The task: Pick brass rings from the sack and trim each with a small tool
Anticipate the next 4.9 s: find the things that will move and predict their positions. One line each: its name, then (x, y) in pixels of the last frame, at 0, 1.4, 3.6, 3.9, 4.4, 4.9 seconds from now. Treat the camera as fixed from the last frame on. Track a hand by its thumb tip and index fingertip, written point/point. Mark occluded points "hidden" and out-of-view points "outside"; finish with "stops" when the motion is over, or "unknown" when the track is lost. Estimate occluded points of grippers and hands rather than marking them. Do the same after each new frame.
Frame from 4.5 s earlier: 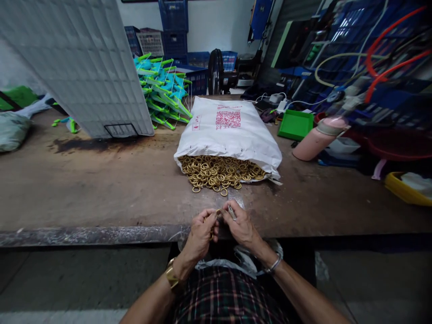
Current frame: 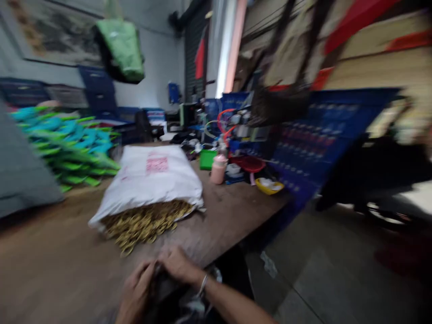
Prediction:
small trimming knife: hidden (158, 265) hidden (168, 239) (159, 249) (158, 247)
handful of brass rings: hidden (144, 273) (131, 285) (136, 288) (138, 284) (140, 281)
brass ring: hidden hidden hidden (158, 247) (149, 257) (147, 256)
left hand: (159, 267)/(160, 271) (143, 266)/(146, 273) (141, 265)/(139, 263) (143, 262)/(144, 258) (147, 254)/(149, 259) (142, 256)/(147, 256)
right hand: (160, 259)/(162, 265) (158, 269)/(155, 276) (162, 237)/(162, 241) (160, 241)/(161, 247) (151, 252)/(154, 259) (150, 250)/(151, 257)

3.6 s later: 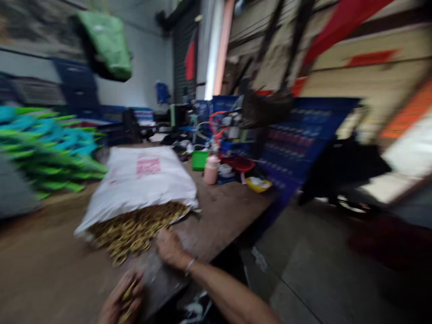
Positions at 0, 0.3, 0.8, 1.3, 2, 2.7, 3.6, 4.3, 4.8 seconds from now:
small trimming knife: hidden (165, 244) (156, 255) (155, 253) (152, 261) (153, 258) (150, 272) (175, 284) (188, 313)
handful of brass rings: (128, 298) (133, 300) (135, 295) (138, 291) hidden hidden hidden outside outside
brass ring: hidden (154, 254) (146, 265) (144, 265) (139, 273) (141, 274) (137, 278) hidden hidden
left hand: (138, 275)/(136, 273) (140, 271)/(141, 267) (144, 262)/(146, 267) (139, 265)/(143, 264) (135, 270)/(140, 273) (137, 275)/(142, 283) (133, 275)/(139, 285) outside (158, 323)/(156, 322)
right hand: (158, 242)/(159, 247) (156, 247)/(157, 253) (147, 260)/(151, 267) (146, 258)/(148, 265) (144, 265)/(149, 274) (145, 263)/(149, 270) (153, 277)/(148, 283) (173, 289)/(169, 294) (194, 316)/(188, 305)

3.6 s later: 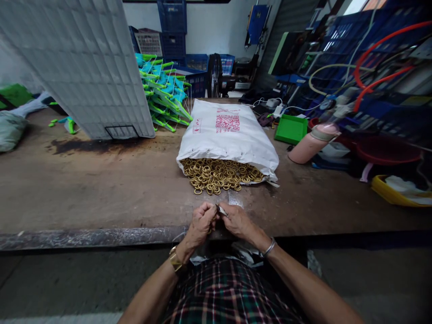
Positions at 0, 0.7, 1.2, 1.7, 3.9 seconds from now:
small trimming knife: (222, 211) (244, 232) (242, 254) (259, 264) (254, 207)
handful of brass rings: hidden (202, 267) (216, 252) hidden hidden
left hand: (216, 206)/(217, 215) (215, 253)/(213, 258) (218, 244)/(217, 242) (228, 248)/(228, 248) (221, 161)/(215, 161)
right hand: (225, 216)/(220, 217) (241, 234)/(237, 235) (247, 260)/(242, 249) (258, 267)/(248, 258) (258, 208)/(253, 203)

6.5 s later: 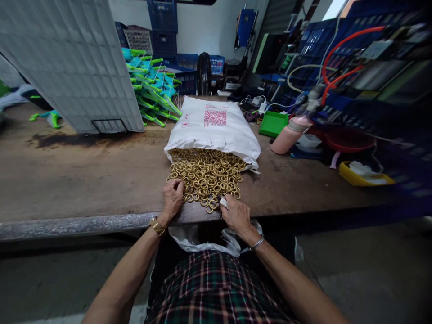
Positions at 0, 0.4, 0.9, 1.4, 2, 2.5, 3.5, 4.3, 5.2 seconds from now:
small trimming knife: (223, 202) (227, 201) (229, 203) (226, 200) (219, 212) (218, 211) (216, 208) (227, 202) (220, 202)
brass ring: hidden hidden (220, 198) (216, 202) (215, 207) (214, 205) (196, 209) (198, 208) hidden
brass ring: hidden hidden hidden hidden hidden hidden hidden (222, 198) (209, 204)
left hand: (182, 183)/(185, 184) (189, 186)/(190, 184) (219, 198)/(220, 203) (216, 203)/(218, 209) (214, 204)/(214, 210) (215, 205)/(213, 212) (196, 208)/(196, 212) (199, 205)/(199, 202) (208, 204)/(207, 210)
right hand: (224, 203)/(225, 204) (229, 202)/(227, 201) (224, 199)/(222, 199) (218, 199)/(218, 209) (222, 215)/(216, 215) (222, 215)/(216, 213) (214, 210)/(214, 206) (222, 201)/(221, 205) (211, 201)/(214, 210)

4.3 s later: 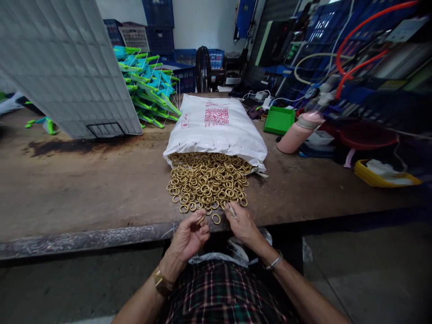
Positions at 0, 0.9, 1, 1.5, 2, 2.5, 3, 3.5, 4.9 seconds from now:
small trimming knife: (232, 211) (225, 213) (226, 213) (229, 213) (218, 223) (239, 212) (221, 217) (223, 219) (219, 225)
brass ring: (227, 206) (213, 216) (214, 216) (214, 219) (212, 221) (207, 226) (193, 227) hidden hidden
left hand: (202, 217)/(203, 214) (212, 216)/(211, 222) (213, 218)/(213, 224) (211, 218)/(211, 226) (211, 221)/(209, 227) (203, 228)/(203, 235) (193, 222)/(195, 222) (209, 219)/(210, 221) (209, 221)/(210, 229)
right hand: (227, 210)/(226, 214) (215, 212)/(219, 222) (216, 213)/(219, 222) (220, 214)/(217, 220) (220, 227)/(214, 227) (234, 215)/(231, 215) (217, 219)/(220, 217) (219, 221)/(215, 218) (219, 228)/(213, 228)

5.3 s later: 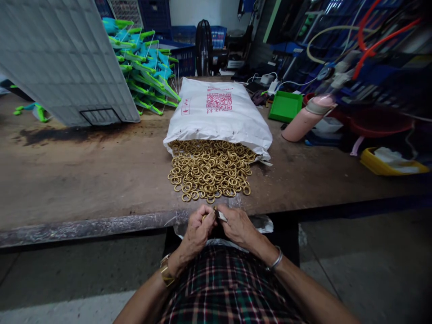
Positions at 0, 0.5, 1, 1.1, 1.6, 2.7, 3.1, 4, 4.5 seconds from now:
small trimming knife: (221, 215) (257, 190) (253, 190) (248, 195) (229, 204) (220, 213) (234, 200) (237, 187) (226, 202)
brass ring: (215, 213) (227, 214) hidden hidden hidden hidden hidden hidden hidden
small bunch of brass rings: hidden (214, 229) (212, 226) (211, 226) hidden hidden hidden (202, 224) hidden
brass ring: hidden hidden hidden (241, 197) (216, 208) (215, 207) (224, 219) hidden hidden
brass ring: hidden hidden hidden hidden hidden hidden hidden (229, 187) (213, 203)
left hand: (214, 211)/(214, 220) (221, 210)/(225, 220) (217, 210)/(216, 216) (218, 208)/(217, 213) (215, 207)/(216, 213) (217, 208)/(215, 215) (221, 217)/(220, 226) (211, 204)/(211, 207) (212, 204)/(212, 208)
right hand: (223, 218)/(218, 219) (253, 192)/(253, 191) (251, 192)/(249, 190) (243, 195)/(241, 192) (219, 202)/(220, 212) (222, 215)/(217, 217) (235, 204)/(229, 202) (229, 186)/(227, 186) (216, 201)/(216, 206)

